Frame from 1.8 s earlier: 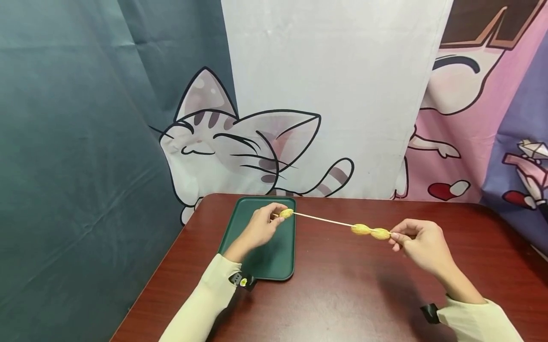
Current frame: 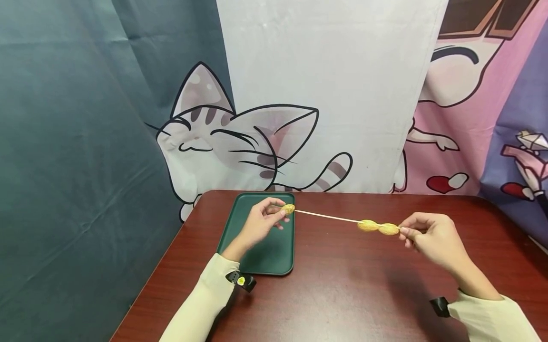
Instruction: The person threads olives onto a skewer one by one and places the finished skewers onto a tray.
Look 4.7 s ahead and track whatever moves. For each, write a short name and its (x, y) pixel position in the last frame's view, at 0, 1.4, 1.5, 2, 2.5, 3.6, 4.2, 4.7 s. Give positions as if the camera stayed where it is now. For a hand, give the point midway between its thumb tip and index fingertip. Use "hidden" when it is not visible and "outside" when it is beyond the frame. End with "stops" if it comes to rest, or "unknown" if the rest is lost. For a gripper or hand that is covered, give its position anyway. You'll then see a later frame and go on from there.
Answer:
yellow olive: (288, 209) (286, 217) (286, 217) (287, 216) (288, 216) (284, 218) (284, 218) (287, 220)
left hand: (286, 210) (286, 218) (285, 218) (286, 218) (286, 219) (282, 215) (287, 220) (289, 224)

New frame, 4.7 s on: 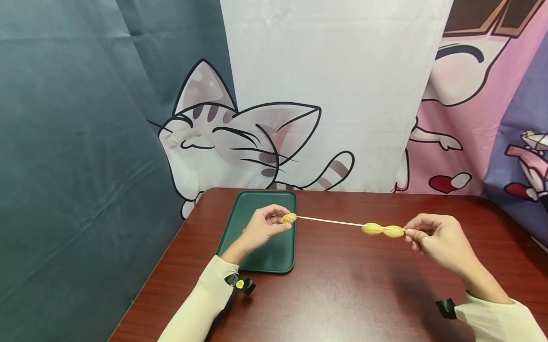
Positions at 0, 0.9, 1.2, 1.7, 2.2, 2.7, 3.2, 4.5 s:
wooden skewer with olives: (355, 224) (355, 228) (353, 230) (349, 231) (347, 229) (342, 228) (336, 227) (329, 228)
yellow olive: (289, 219) (293, 222) (294, 225) (297, 227) (299, 226) (301, 226) (304, 223) (312, 228)
left hand: (290, 222) (292, 224) (294, 229) (297, 230) (300, 230) (302, 228) (303, 226) (311, 232)
right hand: (407, 234) (407, 236) (406, 238) (401, 241) (399, 240) (395, 238) (389, 237) (381, 239)

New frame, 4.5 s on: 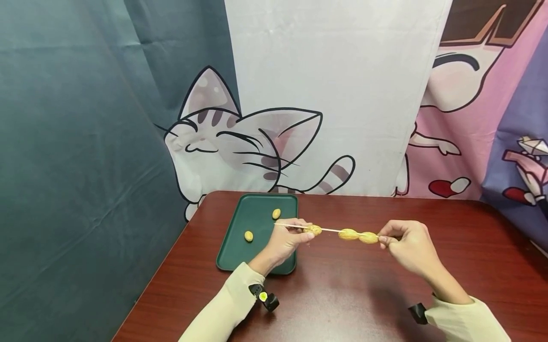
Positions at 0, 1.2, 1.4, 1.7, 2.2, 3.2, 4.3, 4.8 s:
yellow olive: (313, 230) (317, 230) (318, 231) (321, 234) (323, 226) (334, 227) (334, 234) (333, 235)
yellow olive: (248, 236) (248, 236) (248, 236) (248, 236) (248, 236) (248, 236) (266, 230) (275, 225)
left hand: (313, 233) (317, 234) (319, 235) (320, 236) (316, 230) (249, 238) (268, 233) (276, 229)

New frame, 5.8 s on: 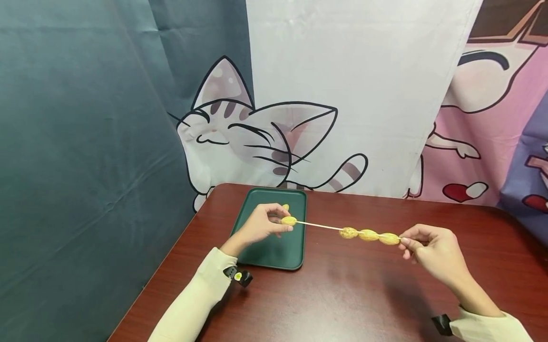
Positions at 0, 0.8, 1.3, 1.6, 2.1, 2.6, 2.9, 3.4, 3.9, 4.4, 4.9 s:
wooden skewer with olives: (351, 231) (352, 234) (354, 239) (352, 239) (357, 235) (358, 236) (371, 226) (361, 234) stops
yellow olive: (348, 233) (349, 236) (352, 241) (351, 241) (355, 237) (355, 238) (369, 228) (359, 236) stops
yellow olive: (289, 220) (292, 225) (297, 232) (296, 233) (301, 227) (301, 231) (293, 225) (294, 224) (293, 220) (295, 222) (298, 224)
left hand: (290, 225) (294, 228) (299, 236) (298, 237) (303, 232) (301, 233) (293, 224) (296, 228) (294, 223) (297, 224) (299, 224)
right hand: (403, 242) (405, 244) (407, 247) (404, 248) (409, 246) (413, 244) (426, 241) (416, 244) stops

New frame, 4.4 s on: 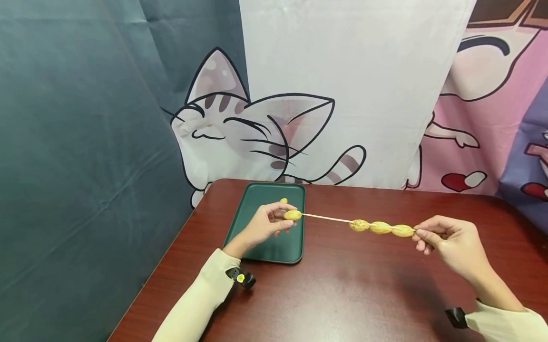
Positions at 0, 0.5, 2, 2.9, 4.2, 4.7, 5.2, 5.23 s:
wooden skewer with olives: (361, 223) (359, 226) (351, 225) (346, 226) (339, 225) (337, 226) (337, 221) (338, 220)
yellow olive: (359, 225) (357, 227) (349, 226) (345, 228) (337, 226) (336, 227) (335, 222) (336, 221)
yellow olive: (293, 216) (296, 218) (304, 217) (309, 221) (316, 222) (318, 223) (317, 218) (318, 218)
left hand: (295, 218) (298, 218) (305, 219) (311, 224) (317, 225) stops
right hand: (418, 233) (414, 234) (405, 235) (398, 237) (391, 234) (388, 235) (390, 230) (391, 229)

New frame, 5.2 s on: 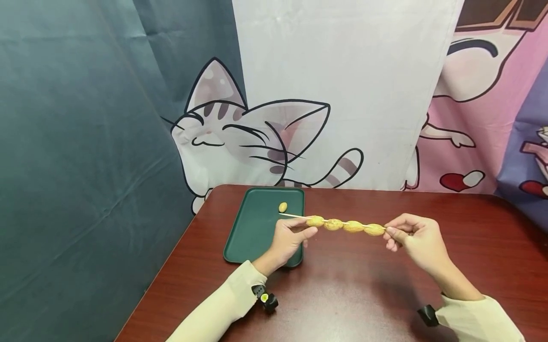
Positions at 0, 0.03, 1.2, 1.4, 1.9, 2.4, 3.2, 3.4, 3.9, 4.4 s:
wooden skewer with olives: (335, 223) (335, 223) (346, 219) stops
yellow olive: (333, 224) (334, 224) (343, 220) stops
yellow olive: (315, 221) (316, 221) (325, 217) stops
left hand: (317, 226) (316, 226) (282, 206) (283, 205) (283, 207) (280, 215) (280, 205) (281, 205) (288, 205) (288, 208)
right hand: (387, 231) (388, 230) (398, 227) stops

